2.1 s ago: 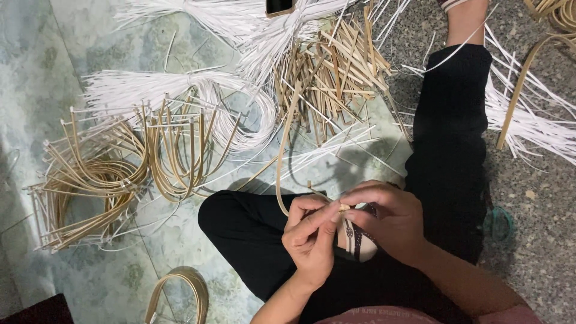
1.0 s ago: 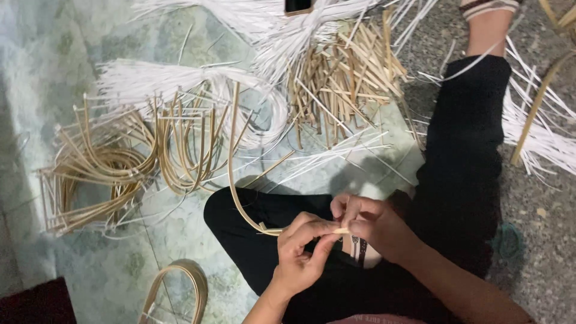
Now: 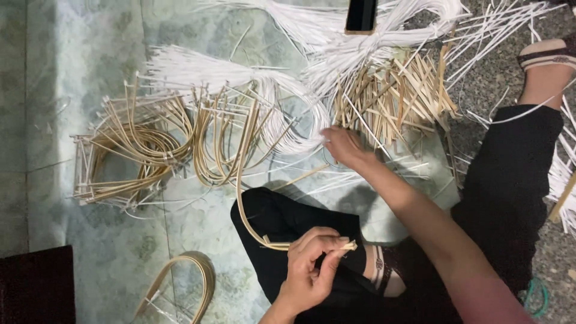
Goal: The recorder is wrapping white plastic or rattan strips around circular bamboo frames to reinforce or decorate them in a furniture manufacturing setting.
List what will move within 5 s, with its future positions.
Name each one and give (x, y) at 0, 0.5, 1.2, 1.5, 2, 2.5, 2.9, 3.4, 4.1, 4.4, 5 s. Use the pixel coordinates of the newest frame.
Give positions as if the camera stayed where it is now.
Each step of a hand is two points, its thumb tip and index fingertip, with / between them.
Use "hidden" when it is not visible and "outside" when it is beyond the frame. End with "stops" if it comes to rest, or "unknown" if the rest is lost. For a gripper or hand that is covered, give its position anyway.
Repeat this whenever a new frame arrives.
U-shaped bamboo frame: (248, 227) (262, 217) (292, 215) (309, 205) (318, 230) (318, 227) (316, 226) (317, 228) (293, 228) (291, 226) (290, 224)
long white wrapping strip: hidden (463, 107) (455, 215) (493, 281) (532, 271) (533, 255) (532, 257) (532, 258) (525, 240) (520, 239) (504, 253)
left hand: (340, 249)/(340, 243) (350, 239)/(352, 232) (272, 195)/(270, 185) (370, 210)/(377, 202) (406, 271)/(419, 266) (390, 246)/(395, 234) (387, 247)/(392, 233) (389, 248)/(396, 234) (381, 253)/(386, 242) (383, 251)/(379, 244) (381, 241)/(388, 232)
right hand: (323, 142)/(321, 133) (571, 215)/(547, 191) (527, 238)/(525, 227) (522, 246)/(515, 234) (394, 227)/(383, 219) (416, 244)/(415, 232) (410, 245)/(416, 230) (410, 247)/(412, 232) (394, 231)/(394, 226) (398, 248)/(396, 236) (384, 257)/(391, 261)

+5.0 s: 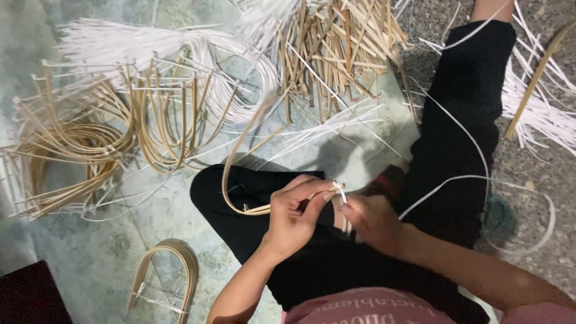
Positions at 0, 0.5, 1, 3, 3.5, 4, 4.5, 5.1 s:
U-shaped bamboo frame: (227, 198) (223, 198) (222, 195) hidden hidden (255, 71) (334, 69) (325, 118)
long white wrapping strip: (450, 179) (428, 223) (432, 230) (371, 175) (383, 142) (413, 159) (445, 192) (330, 150)
left hand: (328, 194)/(333, 183) (329, 210)/(336, 198) (329, 213)/(338, 200) unknown
right hand: (342, 206)/(350, 208) (329, 171)/(330, 186) (341, 197)/(334, 204) (397, 177)/(406, 164) (457, 121)/(439, 124) outside (458, 143)/(460, 126) (335, 148)/(332, 115)

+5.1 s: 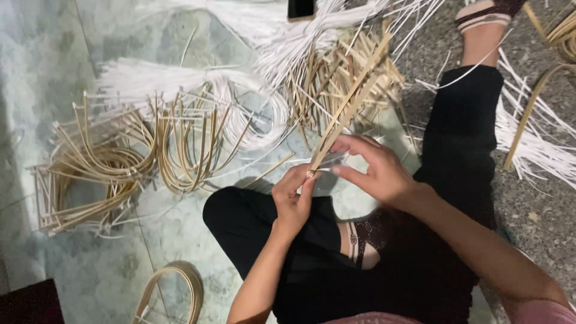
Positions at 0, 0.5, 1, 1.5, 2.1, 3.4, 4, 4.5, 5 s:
U-shaped bamboo frame: (326, 142) (317, 153) (305, 150) (305, 158) (303, 148) (301, 158) (295, 154) stops
long white wrapping strip: (331, 170) (410, 239) (423, 172) (431, 211) (380, 206) (428, 129) (424, 146) (421, 136) (417, 131)
left hand: (310, 175)/(316, 169) (315, 189)/(315, 177) (318, 192)/(310, 177) (308, 188)/(310, 179) (312, 192)/(314, 180) (303, 186)/(303, 174) (306, 186)/(305, 172) (300, 182)/(298, 172) (306, 184)/(306, 174)
right hand: (336, 168)/(332, 139) (336, 196)/(331, 196) (317, 170)/(323, 167) (364, 153)/(366, 150) (304, 151)/(316, 159) (311, 187)/(312, 178) (305, 159)/(314, 163) (336, 172)/(329, 166) (309, 166)/(315, 162)

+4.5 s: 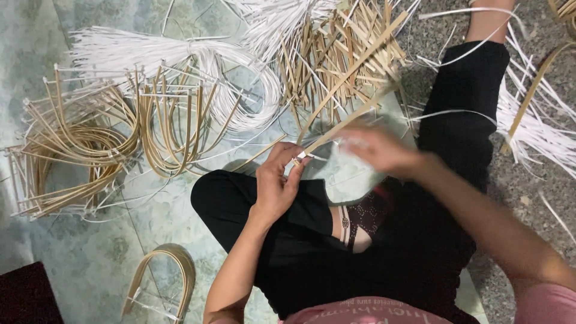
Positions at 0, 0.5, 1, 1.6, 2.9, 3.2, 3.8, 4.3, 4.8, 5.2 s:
U-shaped bamboo frame: (301, 135) (301, 131) (292, 130) (299, 103) (302, 136) (284, 127) (254, 104) (301, 137) (274, 128) (264, 130)
long white wrapping strip: (441, 113) (439, 107) (375, 78) (450, 107) (467, 150) (481, 190) (389, 196) (474, 131) outside (431, 249)
left hand: (305, 160)/(303, 149) (311, 162)/(312, 152) (300, 157)/(299, 147) (303, 137)/(299, 120) (328, 213)/(332, 200) (316, 171)/(323, 157) (301, 156)/(307, 142) (320, 205)/(329, 191) (313, 181)/(318, 177) (301, 174)/(307, 159)
right hand: (343, 149)/(335, 142) (315, 143)/(321, 139) (393, 68)/(396, 65) (328, 155)/(317, 135) (380, 117)/(372, 130) (365, 254)/(360, 271) (457, 213)/(430, 204) (410, 59)/(394, 88) (401, 173)/(397, 180) (360, 243)/(366, 258)

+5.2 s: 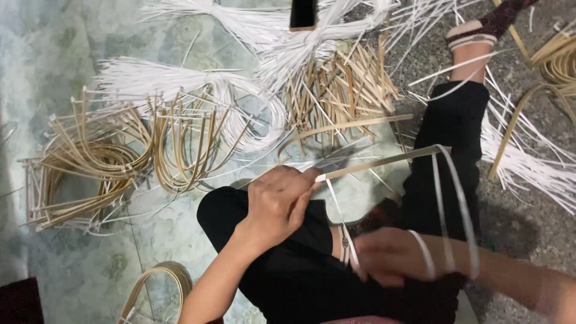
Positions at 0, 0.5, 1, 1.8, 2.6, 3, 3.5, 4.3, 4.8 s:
U-shaped bamboo frame: (280, 149) (305, 144) (306, 159) (306, 154) (207, 97) (265, 126) (276, 126) (302, 152) (294, 148)
long white wrapping strip: (428, 257) (449, 247) (464, 139) (428, 178) (409, 202) (417, 192) (354, 204) (346, 155) (369, 139)
left hand: (309, 188)/(315, 175) (307, 169)/(307, 153) (334, 221)/(337, 207) (312, 183)/(318, 168) (199, 124)/(200, 113) (274, 151)/(274, 137) (315, 175)/(322, 161) (331, 205)/(330, 193) (339, 206)/(337, 193)
right hand: (362, 259)/(369, 275) (373, 267)/(362, 274) (372, 139)/(384, 142) (386, 218)/(385, 239) (505, 212)/(496, 209) (443, 195)/(434, 183) (366, 220)/(363, 201) (356, 147)/(353, 149) (384, 130)/(379, 135)

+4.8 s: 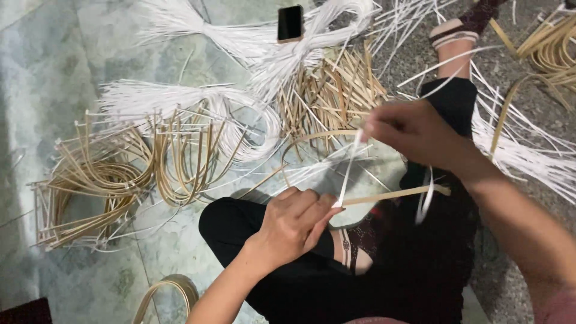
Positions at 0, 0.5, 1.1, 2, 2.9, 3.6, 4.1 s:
U-shaped bamboo frame: (284, 157) (290, 170) (260, 151) (284, 164) (291, 162) (277, 170) (289, 146)
long white wrapping strip: (358, 142) (381, 160) (341, 244) (348, 145) (399, 213) (422, 162) (431, 202)
left hand: (334, 212)/(331, 199) (312, 200)/(314, 191) (292, 178)/(297, 160) (335, 218)/(332, 205) (297, 187)/(296, 171) (273, 193)/(276, 182) (294, 177)/(298, 164)
right hand: (373, 131)/(369, 137) (387, 182)/(372, 180) (354, 254)/(348, 257) (362, 126)/(362, 143) (343, 241)/(351, 255) (514, 152)/(519, 162) (564, 208)/(565, 208)

